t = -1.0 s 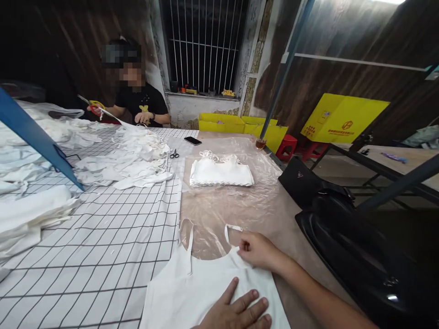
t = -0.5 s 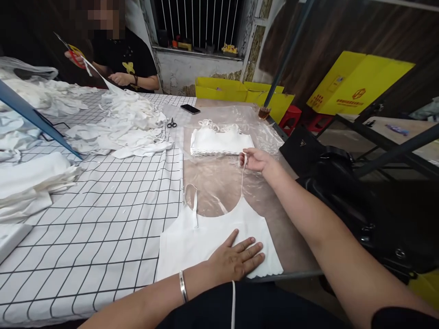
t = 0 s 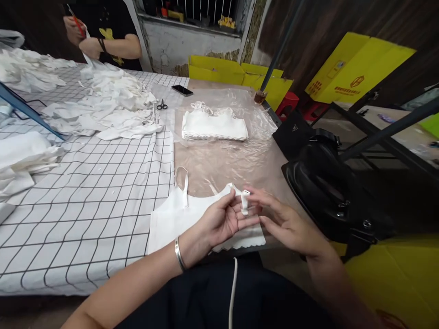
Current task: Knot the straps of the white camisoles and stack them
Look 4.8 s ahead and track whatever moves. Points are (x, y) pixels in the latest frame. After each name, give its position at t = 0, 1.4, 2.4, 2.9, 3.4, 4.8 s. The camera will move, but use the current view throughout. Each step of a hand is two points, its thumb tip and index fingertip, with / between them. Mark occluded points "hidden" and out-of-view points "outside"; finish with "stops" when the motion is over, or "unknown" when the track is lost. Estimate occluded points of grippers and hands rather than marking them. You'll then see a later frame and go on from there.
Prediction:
left hand: (236, 189)/(254, 197) (231, 206)/(223, 200) (229, 209)/(226, 209) stops
right hand: (257, 209)/(252, 194) (240, 198)/(239, 193) (237, 199)/(240, 190) (231, 205)/(231, 199) (231, 206)/(231, 200) (223, 189)/(227, 187)

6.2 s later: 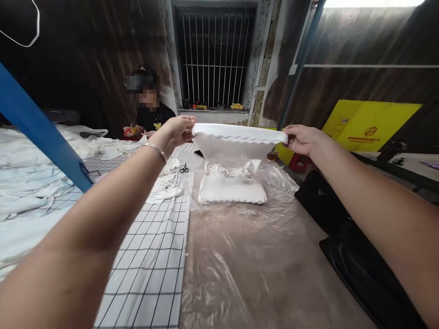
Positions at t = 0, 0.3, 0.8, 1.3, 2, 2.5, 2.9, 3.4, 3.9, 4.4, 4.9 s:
white camisole with scalloped hem: (237, 146) (234, 186) stops
white camisole with scalloped hem: (154, 195) (154, 195) (154, 195) (154, 195) (152, 194) (166, 222) (177, 255) (188, 262) (187, 264) (215, 240) (258, 241)
right hand: (282, 134)/(287, 129) (261, 187)/(266, 184) (260, 188)/(262, 187) (245, 167)/(247, 168) (246, 192)/(245, 182) (253, 266)/(252, 247) (220, 267)/(226, 272) (219, 295)/(218, 286) (171, 227)/(169, 227) (216, 182)/(220, 188) (273, 232)/(277, 199)

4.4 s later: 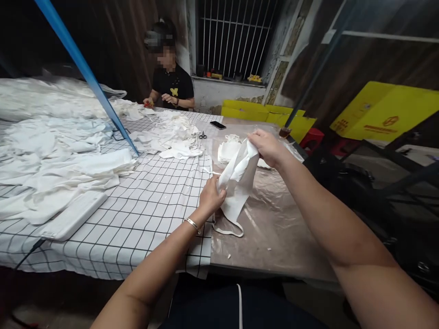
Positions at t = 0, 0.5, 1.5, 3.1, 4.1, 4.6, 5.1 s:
white camisole with scalloped hem: (239, 177) (271, 178) (261, 240) (292, 161) (285, 207) (285, 207) (281, 205)
left hand: (226, 189)/(223, 177) (246, 190)/(240, 187) (235, 217)/(228, 213) (246, 160)/(245, 158) (204, 232)/(201, 237) (174, 184)/(175, 185) (258, 220)/(256, 215)
right hand: (245, 135)/(249, 139) (289, 160)/(294, 144) (303, 238)/(296, 223) (336, 169)/(338, 169) (217, 221)/(219, 223) (208, 191)/(204, 189) (316, 221)/(321, 216)

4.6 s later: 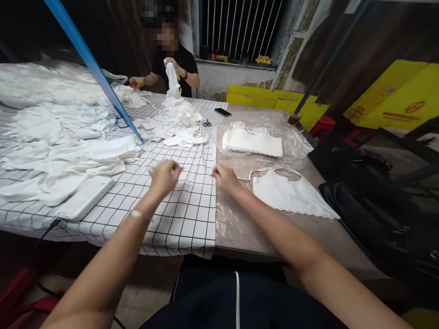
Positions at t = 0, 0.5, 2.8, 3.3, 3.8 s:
white camisole with scalloped hem: (292, 194) (287, 193) (257, 213) (261, 218) (262, 221)
left hand: (179, 170)/(180, 172) (263, 207)/(260, 201) unknown
right hand: (213, 178)/(208, 176) (322, 209)/(328, 205) unknown

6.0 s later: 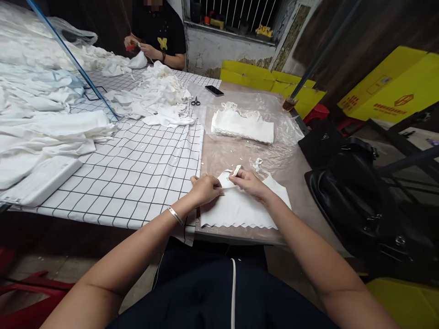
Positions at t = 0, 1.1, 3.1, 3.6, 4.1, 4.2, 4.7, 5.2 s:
white camisole with scalloped hem: (244, 206) (246, 205) (236, 202) (232, 199) (230, 197) (230, 196) (234, 202) (237, 200)
left hand: (224, 193)/(219, 193) (223, 191)/(221, 194) (282, 249)/(290, 225) (281, 184)/(297, 192) (292, 184)/(297, 185) (289, 182)/(295, 183) (288, 175)/(296, 175) (283, 171)/(290, 168)
right hand: (227, 177)/(228, 178) (223, 187)/(226, 189) unknown

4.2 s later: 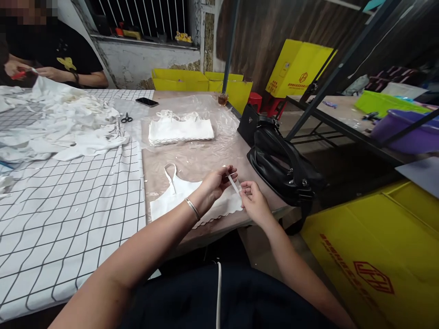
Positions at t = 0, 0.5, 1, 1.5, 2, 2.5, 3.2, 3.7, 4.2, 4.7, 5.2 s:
white camisole with scalloped hem: (194, 200) (200, 204) (202, 201) (204, 200) (203, 203) (203, 205) (203, 206) (202, 205) (201, 203) (206, 203) (213, 207)
left hand: (229, 168)/(232, 168) (227, 163)/(233, 161) (223, 160)/(227, 156) (216, 168)/(212, 175) (213, 193)/(208, 186) (213, 188)/(209, 190) (212, 189)/(210, 192) (212, 190)/(210, 193) (161, 216)/(152, 219) (166, 215)/(157, 207) (167, 206)/(158, 205)
right hand: (235, 192)/(239, 188) (244, 188)/(239, 189) (238, 195)/(236, 202) (241, 189)/(238, 188) (213, 176)/(216, 175) (212, 178)/(215, 177) (214, 185)/(215, 185) (212, 186)/(212, 188) (242, 193)/(250, 193) (250, 196)/(250, 200) (254, 181)/(261, 180)

